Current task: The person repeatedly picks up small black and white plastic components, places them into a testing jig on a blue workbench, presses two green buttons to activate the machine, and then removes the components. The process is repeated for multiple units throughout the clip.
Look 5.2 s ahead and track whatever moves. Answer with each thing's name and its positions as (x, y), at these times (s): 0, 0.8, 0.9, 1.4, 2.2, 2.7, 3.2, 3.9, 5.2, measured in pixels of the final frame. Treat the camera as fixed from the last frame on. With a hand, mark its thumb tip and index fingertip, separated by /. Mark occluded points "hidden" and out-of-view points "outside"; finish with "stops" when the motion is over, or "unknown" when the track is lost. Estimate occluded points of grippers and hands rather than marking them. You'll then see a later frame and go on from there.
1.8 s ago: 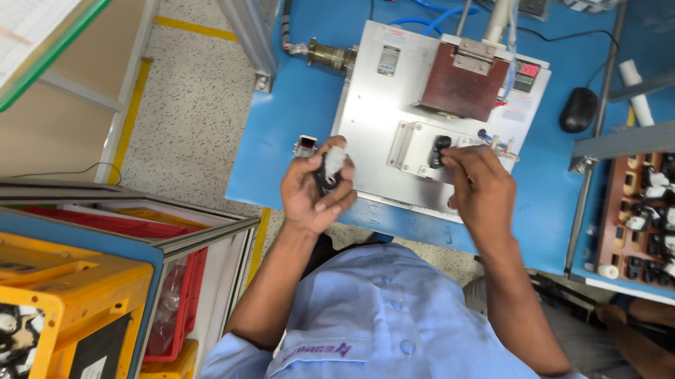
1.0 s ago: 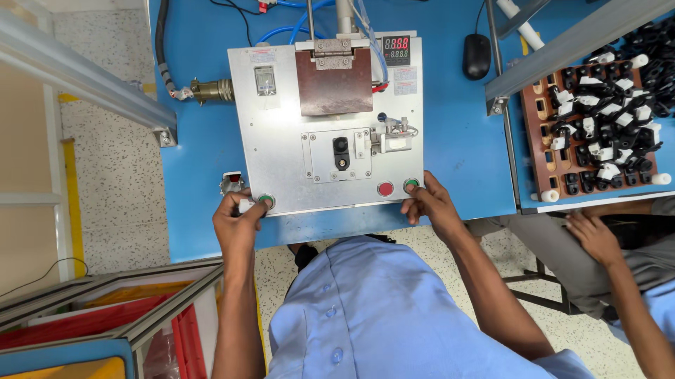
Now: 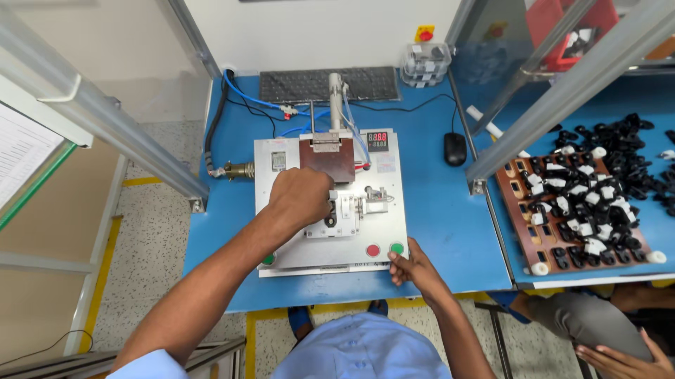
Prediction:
black and white plastic component: hidden hidden hidden (248, 260) (244, 262) (244, 248) (310, 224) (247, 270) (260, 259)
black and white plastic component: (330, 216) (330, 216) (330, 216) (330, 216) (330, 216) (330, 216) (325, 216) (281, 247) hidden
black and white plastic component: hidden hidden hidden hidden hidden hidden (379, 207) (334, 219) (330, 218)
left hand: (320, 208)/(319, 199) (322, 199)/(323, 198) (321, 202)/(323, 196) (270, 259)/(265, 247) (268, 263)/(263, 253) (269, 243)/(262, 239) (325, 216)/(313, 200) (274, 257)/(262, 247) (274, 260)/(258, 253)
right hand: (390, 256)/(391, 243) (389, 256)/(393, 250) (390, 255)/(394, 248) (398, 246)/(393, 237) (460, 234)/(452, 227) (546, 228)/(565, 228) (388, 211)/(387, 192) (338, 216)/(348, 208) (400, 252)/(397, 252)

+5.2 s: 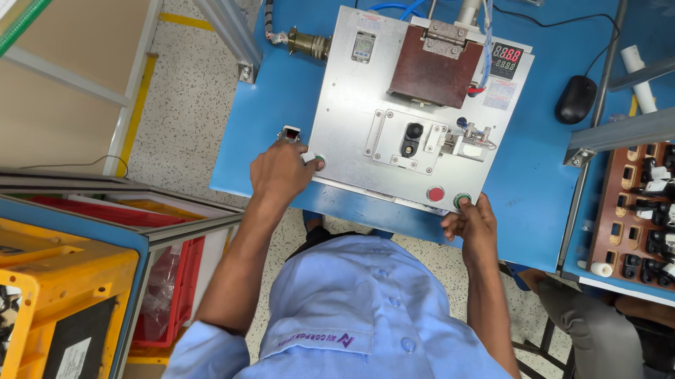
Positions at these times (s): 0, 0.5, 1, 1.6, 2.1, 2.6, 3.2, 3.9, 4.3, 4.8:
black and white plastic component: (307, 158) (306, 152) (425, 102) (420, 95) (390, 116) (288, 155) (316, 153) (364, 149) (375, 131) (290, 182)
black and white plastic component: (411, 140) (411, 140) (411, 140) (411, 140) (411, 140) (411, 140) (411, 140) (411, 140) (405, 119) (319, 148)
black and white plastic component: hidden hidden hidden hidden hidden (500, 199) (485, 194) (532, 183) (436, 143) (415, 137)
left hand: (323, 164)/(305, 150) (322, 163)/(299, 157) (417, 125)/(422, 102) (418, 125)/(415, 94) (408, 134)/(386, 108) (320, 162)/(304, 151) (320, 170)/(302, 157) (389, 152)/(379, 133) (403, 126)/(403, 98) (324, 164)/(305, 150)
right hand: (465, 197)/(458, 196) (461, 198)/(453, 194) (462, 210)/(467, 189) (626, 215)/(622, 213) (631, 183)/(646, 193) (498, 204)/(503, 187) (464, 198)/(484, 189) (533, 190)/(545, 174) (443, 142)/(444, 120) (417, 137)/(439, 127)

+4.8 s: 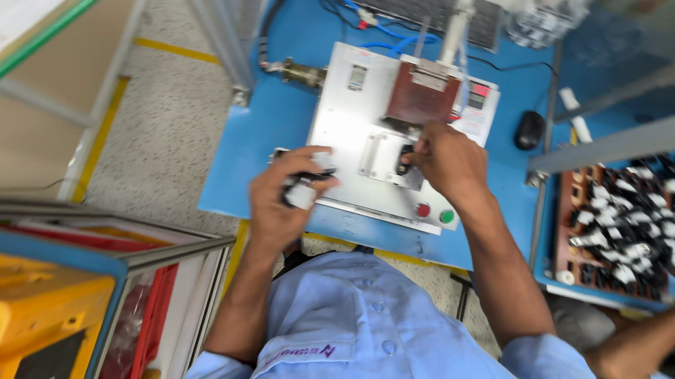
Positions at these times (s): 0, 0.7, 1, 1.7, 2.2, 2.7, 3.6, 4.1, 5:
black and white plastic component: (298, 195) (209, 223) outside hidden hidden hidden hidden hidden hidden
black and white plastic component: (324, 165) (251, 181) (20, 255) hidden hidden hidden hidden hidden hidden
black and white plastic component: (404, 159) (411, 155) (418, 153) (409, 158) stops
black and white plastic component: hidden hidden hidden hidden hidden hidden (588, 205) (518, 229) (468, 216)
left hand: (330, 179)/(315, 166) (240, 204)/(222, 173) outside (240, 192)/(220, 171) (326, 178)/(320, 152) (327, 170)/(318, 144) (403, 152)/(387, 136) (401, 157)/(388, 143) (323, 183)/(313, 157)
right hand: (404, 160)/(424, 151) (415, 156)/(430, 153) (425, 159)/(438, 157) (449, 205)/(467, 179) (455, 210)/(446, 203) (459, 209)/(449, 200) (581, 216)/(596, 205) (521, 234)/(526, 217) (455, 214)/(457, 204)

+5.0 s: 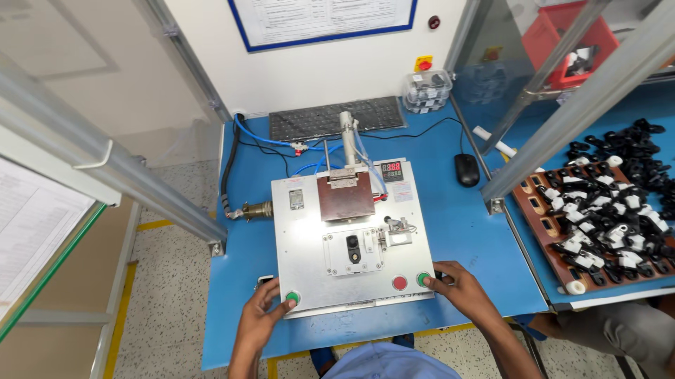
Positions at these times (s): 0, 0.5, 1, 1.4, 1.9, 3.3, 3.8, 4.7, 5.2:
black and white plastic component: (353, 248) (353, 248) (353, 248) (319, 251) (281, 282) (267, 308) (256, 305) hidden hidden
black and white plastic component: (440, 277) (445, 271) (463, 278) (359, 253) (348, 257) stops
left hand: (296, 301)/(282, 279) (304, 294)/(276, 269) (324, 288)/(311, 269) (316, 258)/(304, 242) (284, 295)/(275, 281) (288, 303)/(280, 290) (282, 304)/(270, 292) (342, 251)/(328, 238) (344, 252)/(327, 234)
right hand: (425, 281)/(426, 269) (431, 274)/(439, 260) (463, 281)/(464, 264) (362, 254)/(357, 237) (348, 255)/(361, 245) (417, 286)/(411, 282) (412, 284)/(407, 281) (541, 258)/(551, 244) (560, 249)/(574, 242)

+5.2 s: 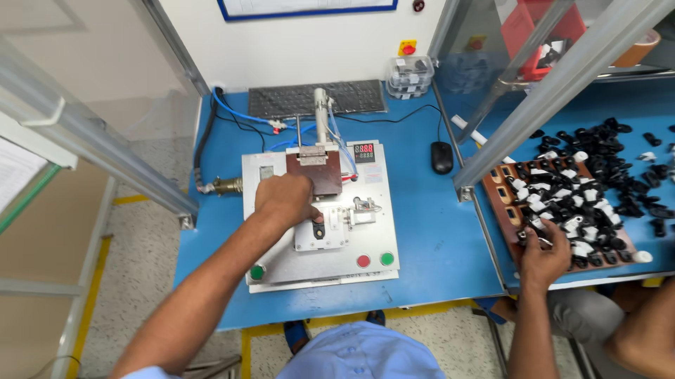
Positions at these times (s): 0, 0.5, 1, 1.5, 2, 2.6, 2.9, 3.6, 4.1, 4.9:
black and white plastic component: hidden hidden (239, 280) (241, 280) (235, 264) (279, 231) (218, 260) (261, 271) (250, 283) (242, 276)
black and white plastic component: (319, 226) (319, 226) (319, 226) (319, 226) (319, 226) (301, 214) (239, 231) (290, 249) (256, 261) hidden
black and white plastic component: (530, 236) (478, 230) (431, 260) (410, 258) (423, 254) (341, 226) (329, 227) (331, 224) (330, 223) (317, 225)
left hand: (321, 224)/(306, 206) (319, 225)/(297, 215) (266, 273)/(251, 269) (268, 279)/(259, 272) (263, 257)/(243, 245) (303, 217)/(293, 200) (248, 239)/(232, 225) (299, 264)/(264, 250) (236, 259)/(259, 247) (264, 270)/(258, 260)
right hand: (533, 234)/(546, 228) (482, 236)/(487, 224) (428, 256)/(426, 245) (391, 267)/(399, 251) (415, 255)/(419, 238) (338, 227)/(334, 209) (322, 224)/(327, 204) (329, 224)/(335, 220) (341, 243)/(327, 232) (391, 255)/(389, 252)

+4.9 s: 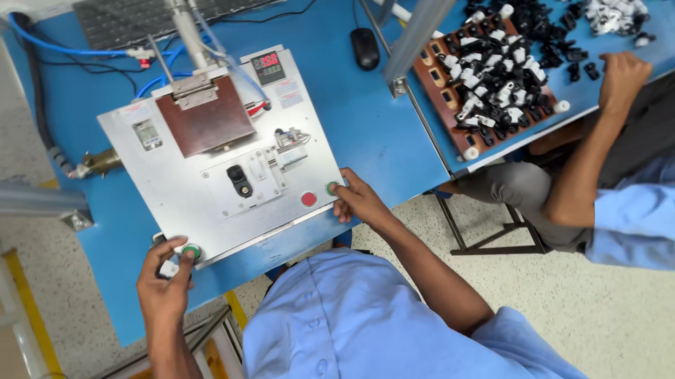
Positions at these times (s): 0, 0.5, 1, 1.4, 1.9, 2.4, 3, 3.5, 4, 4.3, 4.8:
black and white plastic component: (168, 270) (188, 217) (207, 169) (211, 162) (210, 193) (175, 260) (153, 264) (197, 211) (195, 223) (177, 261) (167, 266)
black and white plastic component: (239, 181) (239, 181) (239, 181) (239, 181) (239, 181) (239, 181) (239, 181) (239, 181) (227, 193) (223, 205) (220, 212)
black and white plastic component: hidden hidden (462, 138) (444, 122) (366, 168) (338, 167) (342, 177) (332, 184) (335, 177) (370, 198) (373, 205)
left hand: (193, 253)/(182, 244) (218, 206)/(197, 199) (229, 187)/(206, 159) (226, 185)/(208, 161) (218, 193)/(206, 187) (198, 246)/(194, 240) (173, 255)/(162, 244) (221, 199)/(194, 175) (219, 196)/(197, 180) (207, 222)/(178, 203) (199, 234)/(166, 211)
right hand: (332, 186)/(330, 182) (409, 150)/(409, 133) (462, 141)/(471, 132) (448, 123)/(447, 109) (364, 161)/(358, 157) (324, 180)/(328, 162) (321, 190)/(330, 168) (297, 203)/(330, 175) (301, 205)/(334, 174) (365, 193)/(368, 180) (375, 201)/(373, 188)

